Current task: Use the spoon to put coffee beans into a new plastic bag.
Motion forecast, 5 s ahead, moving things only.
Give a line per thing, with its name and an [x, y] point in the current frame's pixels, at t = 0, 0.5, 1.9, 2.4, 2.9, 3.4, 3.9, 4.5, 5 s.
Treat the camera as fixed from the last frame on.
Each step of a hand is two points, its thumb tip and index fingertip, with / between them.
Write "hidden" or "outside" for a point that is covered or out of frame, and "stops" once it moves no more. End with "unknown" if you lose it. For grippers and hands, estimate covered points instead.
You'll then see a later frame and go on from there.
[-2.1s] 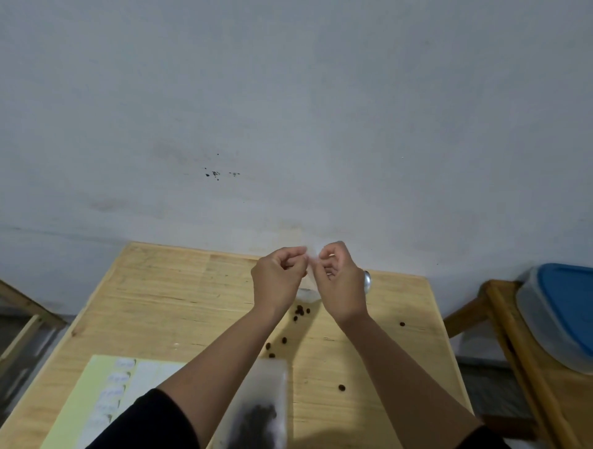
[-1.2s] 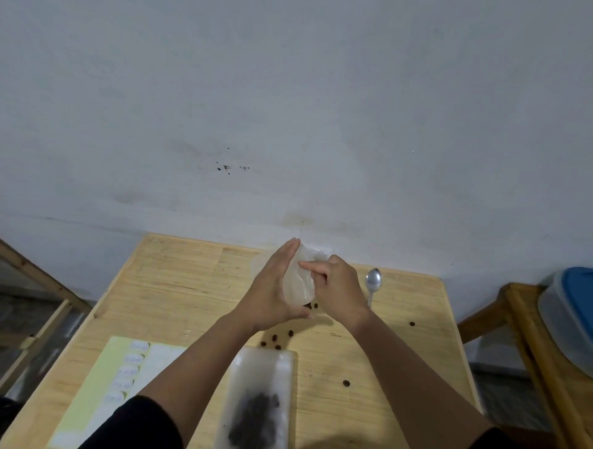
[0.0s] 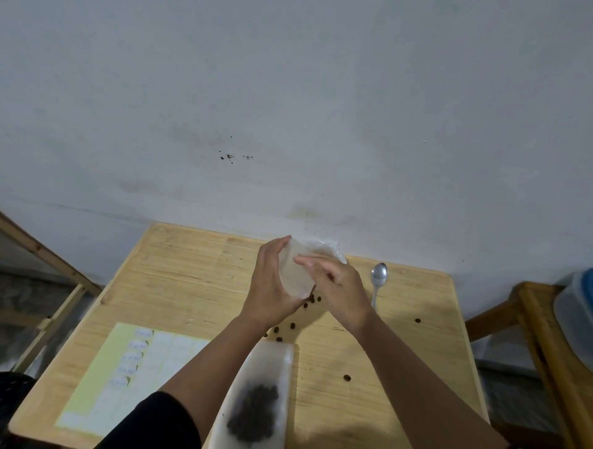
translucent zip pouch: [295, 270] [279, 274] [301, 271] [297, 266] [291, 265] [296, 264] [294, 262] stops
metal spoon: [376, 288] [377, 285] [332, 267] [328, 262] [341, 260] [334, 269] [352, 246] [314, 243] [337, 248]
left hand: [313, 289]/[289, 238] [300, 288]/[265, 239] [317, 284]/[297, 252] [315, 278]/[294, 253] [310, 280]/[290, 252] [312, 280]/[296, 248] [312, 279]/[290, 247] [311, 276]/[290, 244] [310, 273]/[289, 239]
right hand: [307, 260]/[293, 258] [362, 305]/[370, 303] [339, 283]/[336, 285] [334, 276]/[330, 273] [352, 270]/[346, 269] [345, 279]/[342, 278] [375, 251]/[364, 251] [332, 250]/[321, 251] [350, 253]/[342, 254]

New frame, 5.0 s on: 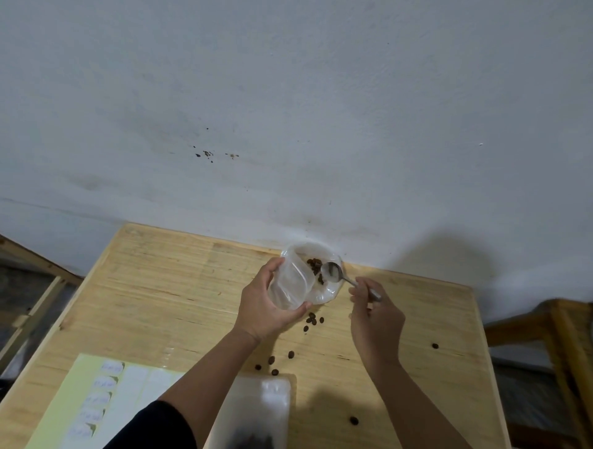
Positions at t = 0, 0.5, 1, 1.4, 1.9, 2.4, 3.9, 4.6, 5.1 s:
metal spoon: [350, 281] [338, 287] [351, 285] [349, 276] [347, 294] [342, 296] [352, 286] [341, 290] [356, 286]
right hand: [363, 279]/[352, 277] [350, 295]/[345, 288] [371, 290]/[361, 287] [377, 275]/[362, 272] [366, 298]/[353, 294] [356, 303]/[348, 295] [375, 290]/[362, 287] [356, 298]/[350, 292] [380, 289]/[366, 286]

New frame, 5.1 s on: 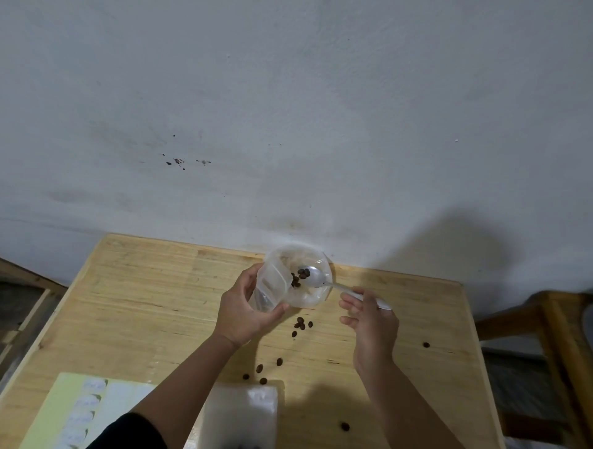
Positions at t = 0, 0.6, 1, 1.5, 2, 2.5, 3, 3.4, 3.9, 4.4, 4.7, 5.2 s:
metal spoon: [342, 289] [342, 281] [331, 291] [331, 286] [333, 270] [333, 291] [322, 294] [330, 293] [333, 278] [321, 284] [331, 287] [328, 290]
right hand: [366, 291]/[352, 288] [366, 279]/[347, 281] [349, 289]/[336, 290] [350, 288]/[336, 286] [365, 266]/[344, 268] [356, 278]/[341, 287] [340, 295]/[327, 294] [352, 293]/[338, 292] [364, 276]/[343, 277] [342, 281]/[327, 282] [351, 289]/[335, 287] [349, 292]/[336, 289]

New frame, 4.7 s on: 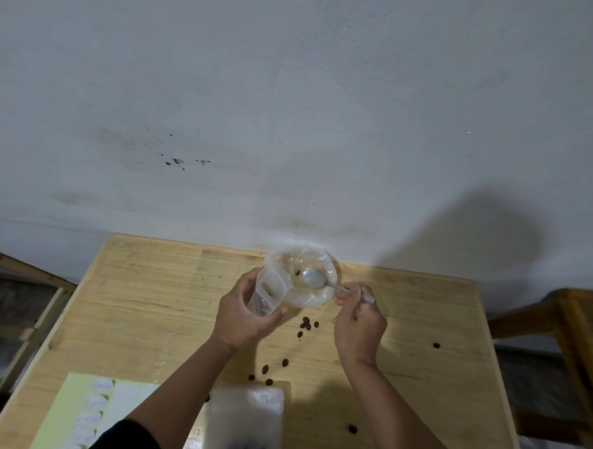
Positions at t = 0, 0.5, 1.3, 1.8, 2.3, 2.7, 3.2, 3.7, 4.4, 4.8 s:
translucent zip pouch: [271, 290] [268, 288] [278, 285] [274, 285] [276, 286] [268, 283] [262, 288] [275, 313] [264, 342] outside
metal spoon: [337, 287] [334, 290] [321, 290] [342, 289] [338, 266] [362, 286] [360, 292] [383, 315] [384, 310] [384, 310]
left hand: [290, 312]/[268, 271] [287, 310]/[267, 268] [295, 307]/[273, 265] [292, 310]/[271, 269] [297, 310]/[274, 267] [289, 305]/[265, 261] [286, 315]/[262, 268] [300, 338]/[272, 285] [300, 370]/[260, 287] outside/[183, 356]
right hand: [357, 289]/[341, 287] [356, 291]/[342, 289] [341, 287]/[327, 287] [369, 291]/[353, 289] [368, 267]/[348, 267] [383, 290]/[371, 287] [364, 316]/[364, 307] [391, 340]/[391, 338] [289, 332]/[290, 322] [197, 405]/[199, 413]

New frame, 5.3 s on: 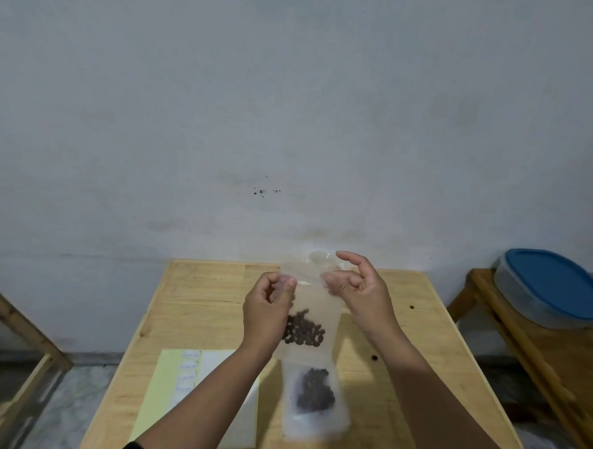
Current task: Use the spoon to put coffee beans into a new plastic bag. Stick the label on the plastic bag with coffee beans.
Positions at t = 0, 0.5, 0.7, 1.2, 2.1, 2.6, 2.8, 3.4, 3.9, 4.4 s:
translucent zip pouch: [309, 315] [320, 326] [312, 312] [289, 310] [231, 353] [93, 415] [69, 428] [70, 432] [92, 406] [96, 397]
small white label: hidden hidden hidden hidden hidden hidden hidden [160, 391] [98, 372] [103, 360]
left hand: [293, 278]/[292, 282] [293, 281]/[302, 278] [293, 275]/[299, 272] [274, 276]/[281, 268] [226, 327]/[228, 310] [83, 395]/[87, 379] [66, 405]/[69, 391] [76, 404]/[79, 384] [98, 378]/[102, 356] [105, 357]/[104, 348]
right hand: [324, 279]/[333, 256] [340, 275]/[348, 266] [329, 277]/[329, 274] [308, 277]/[308, 272] [234, 308]/[236, 303] [200, 379]/[197, 374] [188, 398]/[191, 392] [179, 381]/[172, 387] [123, 360]/[120, 366] [115, 363]/[120, 349]

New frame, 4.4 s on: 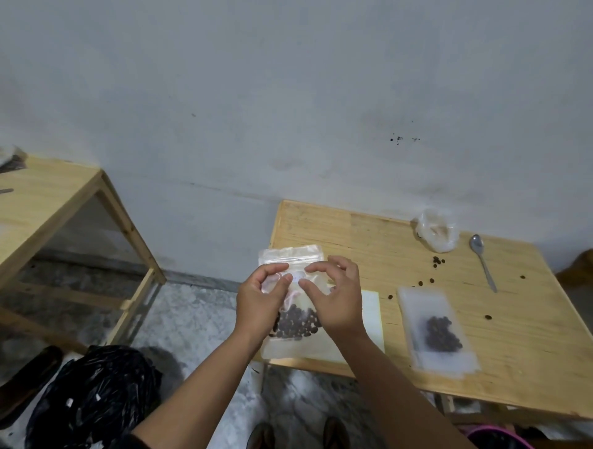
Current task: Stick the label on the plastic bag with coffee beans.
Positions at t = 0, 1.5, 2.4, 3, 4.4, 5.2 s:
translucent zip pouch: [295, 304] [344, 243] stops
translucent zip pouch: [437, 331] [437, 331] [437, 331] [432, 319] [269, 318] [299, 306]
small white label: [296, 275] [344, 230] stops
small white label: hidden hidden hidden [325, 309] [316, 311] [302, 276]
left hand: [289, 273]/[289, 266] [333, 241]/[326, 233] [387, 298]/[384, 281] [425, 315]/[416, 293] [259, 301]/[260, 284] [291, 286]/[296, 264]
right hand: [300, 280]/[305, 269] [352, 246]/[353, 241] [416, 300]/[428, 286] [447, 312]/[452, 301] [326, 309]/[325, 314] [313, 272]/[312, 273]

